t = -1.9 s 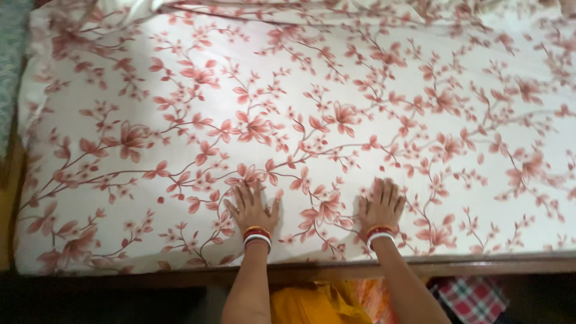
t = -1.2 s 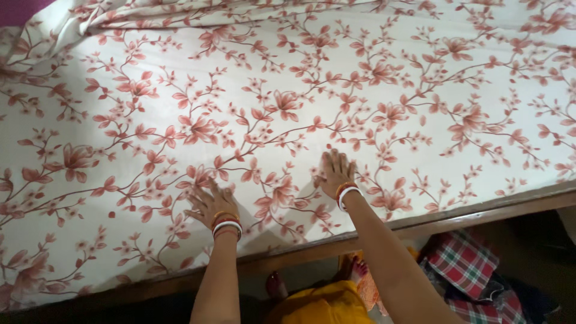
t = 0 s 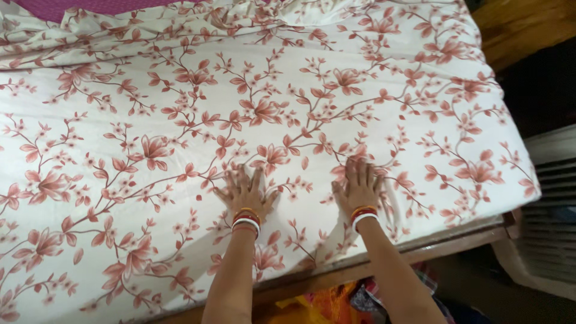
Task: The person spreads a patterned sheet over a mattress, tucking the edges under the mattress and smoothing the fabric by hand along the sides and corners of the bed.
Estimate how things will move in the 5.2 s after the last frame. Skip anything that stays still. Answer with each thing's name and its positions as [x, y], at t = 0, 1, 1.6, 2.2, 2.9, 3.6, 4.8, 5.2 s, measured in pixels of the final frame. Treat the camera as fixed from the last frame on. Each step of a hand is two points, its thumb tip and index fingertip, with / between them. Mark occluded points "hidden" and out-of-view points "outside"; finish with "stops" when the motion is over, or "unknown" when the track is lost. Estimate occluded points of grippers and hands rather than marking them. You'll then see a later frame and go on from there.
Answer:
white sheet with pink floral pattern: [261, 148] [244, 144] [271, 96] [245, 56] [226, 75] [210, 100] [157, 23] [160, 23]
left hand: [277, 193]/[258, 166] [273, 171]/[261, 142] [243, 63]/[220, 49] [233, 48]/[200, 32] [232, 50]/[209, 45] [143, 47]/[135, 48] outside outside
right hand: [334, 184]/[351, 161] [344, 166]/[348, 148] [289, 49]/[295, 28] outside [242, 38]/[244, 18] outside outside outside

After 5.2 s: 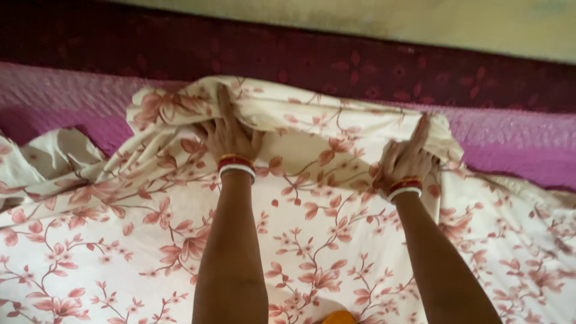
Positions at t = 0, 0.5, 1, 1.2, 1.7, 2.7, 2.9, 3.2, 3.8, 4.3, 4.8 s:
white sheet with pink floral pattern: [301, 212] [294, 208] [305, 206] [305, 218] [300, 186] [250, 206] [219, 198] [181, 213] [125, 219] [113, 217] [90, 242]
left hand: [259, 125]/[217, 88] [262, 135]/[217, 92] [261, 128]/[218, 87] [258, 127]/[215, 83] [235, 63]/[207, 18] [259, 180]/[229, 146] [232, 243]/[211, 214] [148, 204]/[110, 179] [111, 185]/[86, 157] [127, 186]/[112, 162] [131, 188]/[119, 165]
right hand: [394, 143]/[432, 119] [395, 145]/[430, 122] [395, 143]/[430, 119] [394, 139]/[433, 116] [427, 90]/[467, 64] [371, 114]/[409, 89] [261, 206]/[248, 192] [187, 172]/[170, 140] [170, 129]/[153, 90] [182, 130]/[172, 92] [179, 130]/[177, 91]

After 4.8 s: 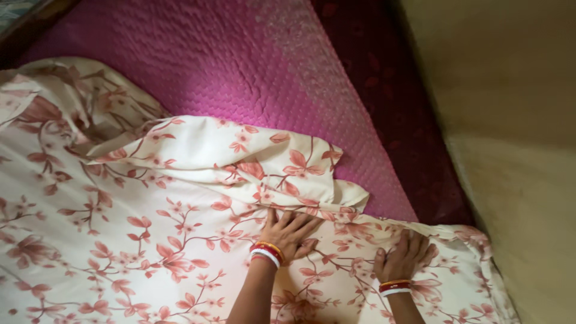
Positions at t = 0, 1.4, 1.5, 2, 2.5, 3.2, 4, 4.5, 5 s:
white sheet with pink floral pattern: [234, 229] [282, 222] [291, 215] [274, 194] [260, 199] [234, 178] [217, 148] [221, 152] [194, 164]
left hand: [314, 243]/[318, 217] [342, 74]/[333, 39] [356, 54]/[344, 13] [262, 182]/[252, 157] [310, 82]/[285, 36] [129, 88]/[163, 89] [183, 46]/[154, 8] [186, 38]/[175, 10] outside
right hand: [381, 248]/[407, 230] [304, 239]/[304, 223] [302, 213]/[317, 191] [368, 106]/[372, 105] [297, 203]/[312, 178] [246, 66]/[258, 37] outside outside outside

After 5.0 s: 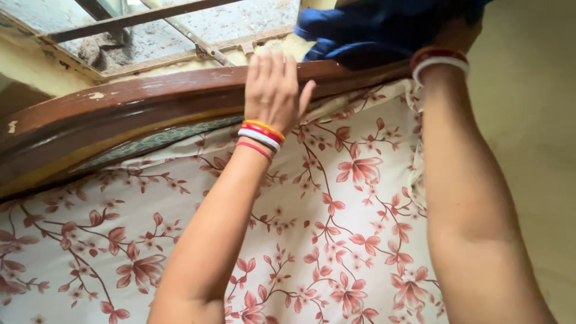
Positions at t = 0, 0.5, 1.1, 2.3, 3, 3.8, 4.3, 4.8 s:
white sheet with pink floral pattern: [288, 225] [288, 225] [288, 225] [282, 228] [261, 226] [260, 224] [261, 227] [255, 233]
dark blue curtain: [392, 29] [410, 29] [450, 31] [449, 61] stops
left hand: [312, 77]/[288, 49] [311, 83]/[300, 56] [309, 84]/[297, 57] [272, 205]/[261, 182] [208, 153]/[200, 152] [217, 140]/[196, 148] [221, 139]/[200, 138] [232, 179]/[208, 159]
right hand: [447, 5]/outside [339, 65]/[322, 41] [446, 47]/[442, 32] [306, 181]/[305, 155] [299, 116]/[317, 124] [292, 112]/[309, 119] [282, 118]/[299, 103] [299, 143]/[308, 115]

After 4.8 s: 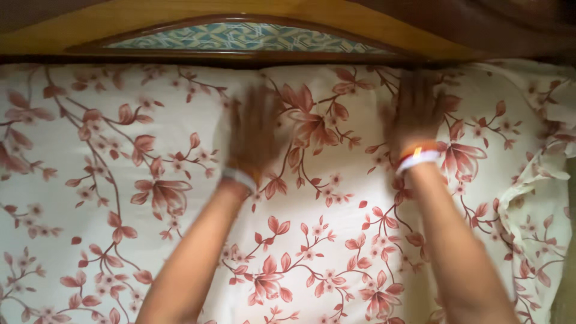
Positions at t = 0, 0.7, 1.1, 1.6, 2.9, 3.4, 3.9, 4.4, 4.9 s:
white sheet with pink floral pattern: [292, 193] [229, 232] [206, 231] [143, 196] [264, 208] [411, 212] [448, 190] [487, 195] [486, 193]
left hand: [292, 122]/[276, 88] [209, 206]/[189, 172] [206, 209]/[188, 173] [123, 114]/[103, 77] [231, 175]/[217, 136] [406, 196]/[407, 158] [395, 197]/[397, 165] [544, 139]/outside [557, 118]/outside
right hand: [383, 107]/[408, 75] [283, 198]/[300, 167] [270, 198]/[289, 165] [172, 112]/[185, 74] [246, 168]/[261, 132] [452, 174]/[509, 156] [496, 156]/[549, 144] [509, 163]/[520, 159] [508, 125]/[522, 117]

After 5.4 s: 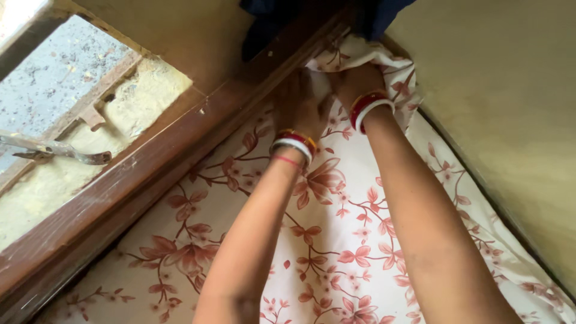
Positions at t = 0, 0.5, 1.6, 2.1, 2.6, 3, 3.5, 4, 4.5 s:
white sheet with pink floral pattern: [311, 221] [311, 227] [305, 223] [317, 213] [344, 224] [365, 243] [364, 240] [369, 237] [376, 240]
left hand: [333, 93]/[305, 66] [357, 89]/[332, 89] [392, 123]/[384, 82] [391, 103]/[387, 72] [430, 149]/[398, 130] [414, 122]/[410, 119] [423, 124]/[405, 114] [421, 129]/[389, 107] [439, 125]/[397, 94]
right hand: [331, 68]/[336, 61] [356, 89]/[348, 44] [419, 104]/[417, 102] [389, 172]/[402, 185] [380, 173]/[376, 158] [457, 209]/[444, 187] [474, 197]/[454, 216] [460, 192]/[459, 205] [468, 205]/[469, 227]

